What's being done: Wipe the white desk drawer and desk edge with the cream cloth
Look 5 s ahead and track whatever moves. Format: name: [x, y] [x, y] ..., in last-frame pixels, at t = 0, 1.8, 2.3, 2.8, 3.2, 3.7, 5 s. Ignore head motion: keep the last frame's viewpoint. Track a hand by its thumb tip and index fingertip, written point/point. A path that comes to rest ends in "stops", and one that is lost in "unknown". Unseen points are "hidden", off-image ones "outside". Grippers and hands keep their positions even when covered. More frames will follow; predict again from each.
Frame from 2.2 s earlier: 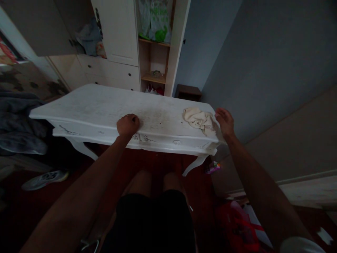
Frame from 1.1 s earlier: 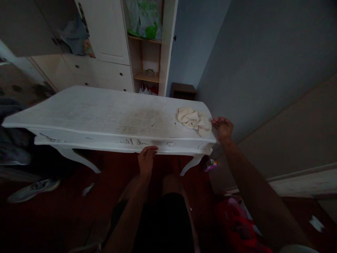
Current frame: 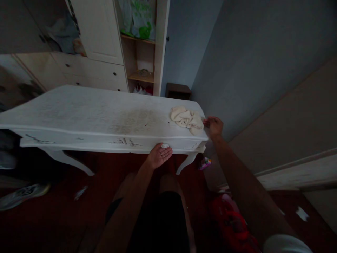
cream cloth: [187, 119] [184, 119] [171, 118] [171, 158] [176, 149] [143, 144] [149, 191]
white desk drawer: [165, 145] hidden hidden hidden [160, 177] [166, 173] [165, 171]
right hand: [209, 116]/[209, 118] [191, 113]/[198, 108] [171, 123]/[174, 115] [175, 165]/[173, 153] [175, 151]/[180, 145] [141, 148]/[148, 141] [155, 200]/[151, 198]

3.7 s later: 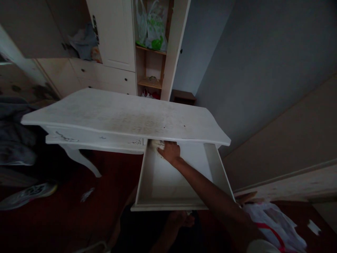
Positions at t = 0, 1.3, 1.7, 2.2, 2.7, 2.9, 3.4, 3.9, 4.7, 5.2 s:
cream cloth: [157, 145] [165, 191] [192, 185] [193, 166] [185, 149] [169, 149] [154, 154] [154, 185] [149, 152] [140, 194]
white desk drawer: [183, 174] [181, 172] [177, 175] [175, 176] [175, 178] [178, 178] [182, 174] stops
left hand: [182, 212]/[190, 217] [183, 212]/[189, 217] [184, 212]/[188, 216] [183, 208]/[184, 208] [182, 205]/[183, 201] [183, 206]/[184, 202] [185, 213]/[187, 217] stops
right hand: [158, 149]/[163, 142] [175, 199]/[170, 198] [204, 194]/[192, 185] [205, 168]/[195, 163] [191, 152]/[191, 144] [178, 153]/[175, 144] [156, 159]/[150, 150] [154, 195]/[150, 193] [149, 156]/[147, 138] [147, 204]/[135, 192]

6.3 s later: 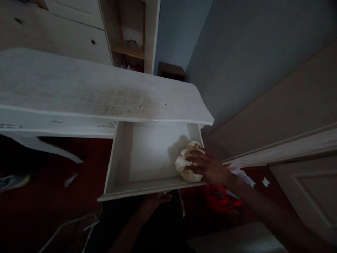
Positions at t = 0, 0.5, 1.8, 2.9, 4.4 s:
cream cloth: [189, 162] [180, 135] [168, 102] [177, 104] [177, 104]
white desk drawer: [157, 157] [156, 163] [160, 160] [160, 155] [163, 139]
left hand: [160, 193]/[167, 190] [162, 189]/[166, 186] [160, 188]/[163, 183] [161, 191]/[166, 191] [166, 147]/[167, 153]
right hand: [195, 171]/[186, 170] [186, 140]/[179, 143] [173, 114]/[167, 95] [197, 105]/[194, 106] [199, 106]/[195, 106]

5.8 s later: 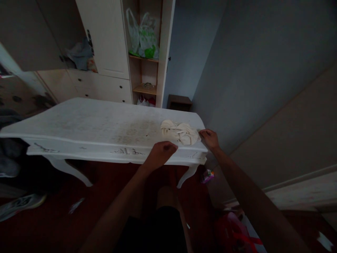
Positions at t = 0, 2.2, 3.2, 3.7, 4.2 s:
cream cloth: [180, 132] [200, 164] [142, 162] [167, 166] hidden
left hand: [177, 148]/[175, 151] [195, 151]/[200, 157] [136, 154]/[136, 154] [165, 160]/[167, 159] unknown

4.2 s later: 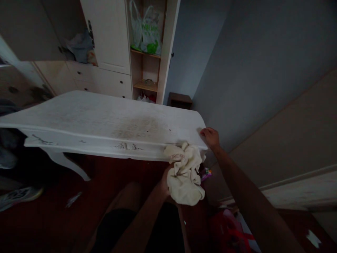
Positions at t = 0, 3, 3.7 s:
white desk drawer: [160, 152] [165, 155] [164, 170]
right hand: [204, 129]/[202, 133] [166, 148]/[163, 152] [168, 177]/[162, 184]

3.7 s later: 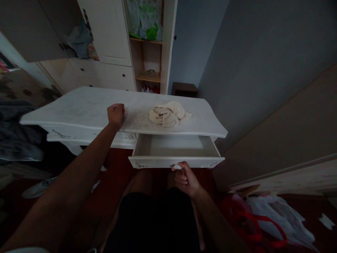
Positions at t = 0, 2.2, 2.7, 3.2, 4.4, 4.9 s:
cream cloth: [168, 115] [171, 113] [173, 125] [158, 149] [196, 146] [201, 176]
white desk drawer: [176, 153] hidden hidden [175, 169] hidden [165, 167]
left hand: [124, 106]/[123, 109] [181, 117]/[174, 98] [173, 131]/[172, 115] [158, 153]/[157, 140] [202, 142]/[195, 137] [209, 177]/[208, 164]

